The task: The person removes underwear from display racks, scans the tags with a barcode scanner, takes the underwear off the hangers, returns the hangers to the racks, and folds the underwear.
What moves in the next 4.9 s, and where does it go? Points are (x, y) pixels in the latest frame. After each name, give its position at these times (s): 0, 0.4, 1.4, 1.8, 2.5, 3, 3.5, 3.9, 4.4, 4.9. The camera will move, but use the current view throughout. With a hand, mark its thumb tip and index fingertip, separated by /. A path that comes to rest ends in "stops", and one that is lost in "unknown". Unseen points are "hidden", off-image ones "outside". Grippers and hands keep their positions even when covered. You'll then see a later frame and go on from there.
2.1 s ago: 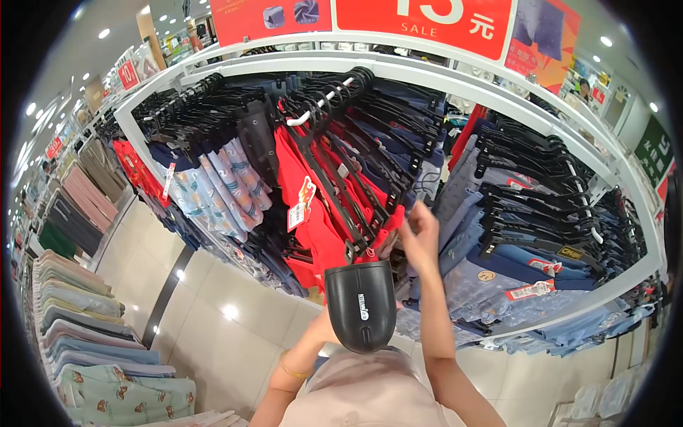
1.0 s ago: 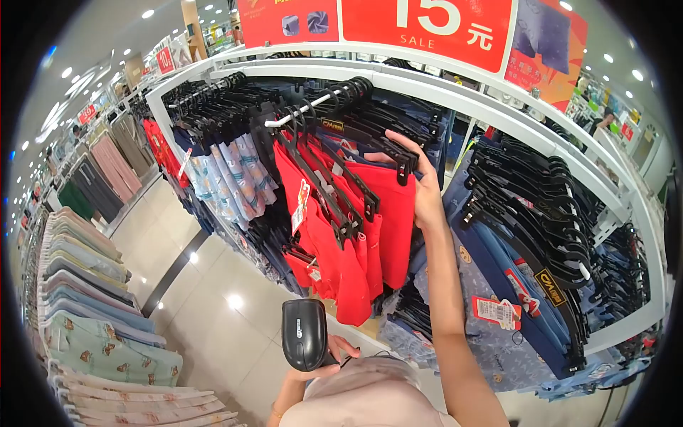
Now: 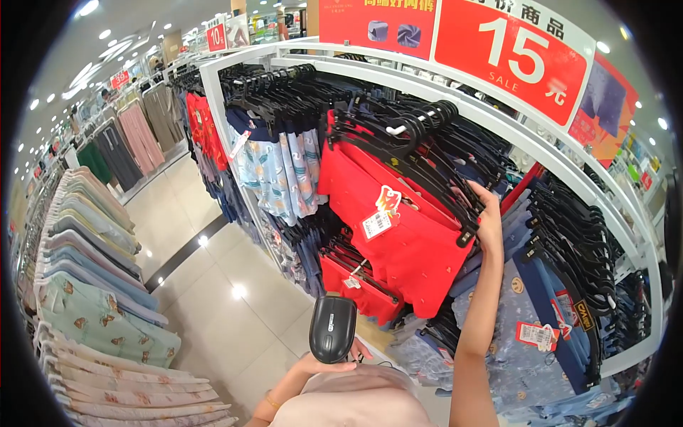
black barcode scanner: (333, 329) (303, 312) (284, 297) (287, 293) (219, 239) (192, 221) (189, 220) (199, 218) (211, 228) (221, 237)
gray-white patterned underwear with blue waistband: hidden hidden (468, 361) outside (268, 287) (232, 272) (233, 273) (239, 286) (221, 278) (234, 274)
black clip hanger with gold label: hidden hidden (545, 313) outside (337, 272) (260, 248) (259, 250) (308, 276) (250, 266) (246, 259)
bunch of red underwear on hangers: (393, 224) (395, 240) (383, 223) stops
left hand: (355, 366)/(353, 359) (319, 352)/(320, 344) (283, 335)/(290, 330) (276, 332)/(299, 323) (219, 281)/(238, 248) (192, 239)/(203, 225) (194, 239)/(202, 241) (197, 249)/(220, 243) (207, 269)/(234, 249) (219, 273)/(245, 255)
right hand: (462, 193)/(456, 184) (468, 184)/(459, 191) (544, 387)/(523, 387) outside (359, 334)/(361, 303) (334, 291)/(327, 281) (330, 299)/(321, 283) (348, 312)/(338, 296) (302, 283)/(300, 267) (229, 231)/(229, 230)

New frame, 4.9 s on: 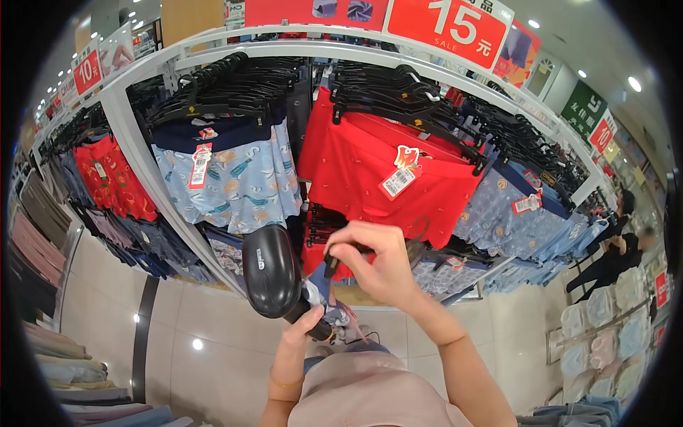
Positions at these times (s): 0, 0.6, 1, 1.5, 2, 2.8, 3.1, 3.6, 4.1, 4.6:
black barcode scanner: (273, 275) (232, 296) (210, 308) (164, 341) (101, 278) (81, 213) (59, 234) (70, 273) (89, 303) (88, 304)
gray-white patterned underwear with blue waistband: (326, 299) (291, 316) (280, 328) (239, 317) (161, 272) (126, 230) (93, 252) (84, 305) (53, 305) (74, 311)
black clip hanger with gold label: (411, 248) (427, 132) (418, 134) hidden hidden hidden hidden hidden hidden hidden
left hand: (313, 311)/(313, 275) (275, 324)/(273, 291) (251, 334)/(259, 329) (192, 349)/(178, 319) (126, 283)/(126, 280) (91, 225)/(95, 214) (67, 245)/(67, 237) (77, 295)/(84, 276) (93, 330)/(104, 318) (92, 333)/(99, 323)
right hand: (338, 246)/(334, 247) (327, 116)/(338, 119) (302, 247)/(294, 241) (273, 311)/(269, 295) (205, 255)/(187, 236) (177, 195)/(177, 189) (128, 227)/(140, 224) (79, 292)/(77, 280) (57, 302)/(49, 285) (51, 296)/(44, 277)

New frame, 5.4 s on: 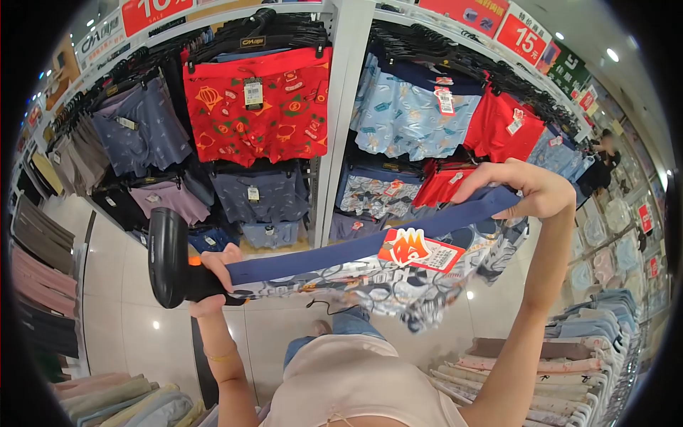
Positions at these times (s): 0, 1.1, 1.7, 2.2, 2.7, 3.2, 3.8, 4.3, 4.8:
black barcode scanner: (173, 263) (215, 244) (152, 217) (128, 191) (163, 221) (210, 254) (209, 273) (260, 272) (364, 265)
gray-white patterned underwear with blue waistband: (379, 267) (311, 291) (211, 280) (148, 231) (189, 201) (256, 230) (303, 284) (382, 244) (440, 208)
left hand: (222, 304)/(224, 287) (230, 257)/(216, 229) (204, 323)/(209, 312) (135, 284)/(142, 275) (166, 224)/(181, 212) (223, 265)/(227, 262) (223, 283)/(226, 281) (288, 302)/(294, 288) (397, 292)/(382, 246)
right hand: (497, 219)/(463, 197) (418, 340)/(430, 295) (181, 212)/(186, 178) (166, 168)/(163, 181) (225, 132)/(206, 135) (267, 183)/(267, 168) (431, 230)/(425, 222) (406, 200)/(400, 189) (464, 173)/(455, 163)

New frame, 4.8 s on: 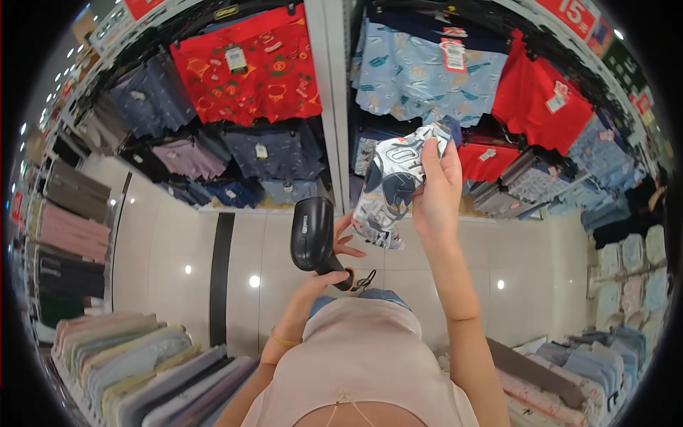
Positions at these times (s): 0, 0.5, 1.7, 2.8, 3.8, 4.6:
black barcode scanner: (315, 238) (308, 245) (164, 268) (104, 252) (86, 208) (79, 167)
gray-white patterned underwear with blue waistband: (395, 184) (386, 188) (209, 256) (108, 221) (87, 196) (92, 160)
left hand: (345, 276)/(345, 219) (353, 282)/(336, 227) (181, 289)/(190, 262) (110, 252)/(116, 243) (86, 217)/(89, 205) (82, 167)/(86, 165)
right hand: (435, 139)/(427, 124) (436, 163)/(431, 147) (234, 209)/(229, 193) (107, 222)/(107, 215) (81, 190)/(84, 193) (98, 150)/(97, 155)

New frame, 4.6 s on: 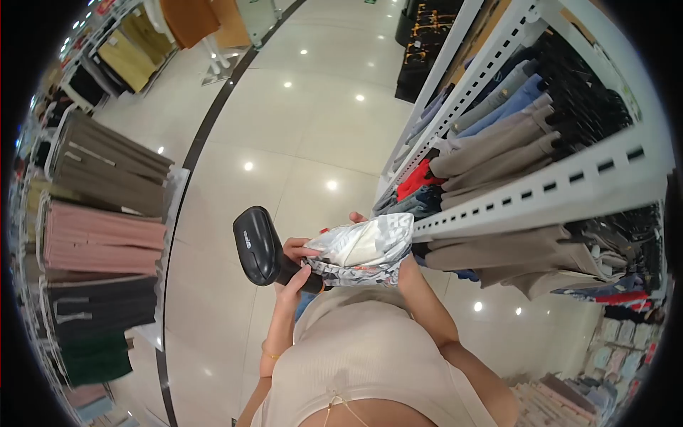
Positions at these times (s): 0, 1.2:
black barcode scanner: (260, 249) (278, 64)
gray-white patterned underwear with blue waistband: (361, 251) (344, 74)
left hand: (308, 270)/(315, 253) (290, 83)/(290, 78)
right hand: (384, 217)/(349, 217) (375, 76)/(359, 74)

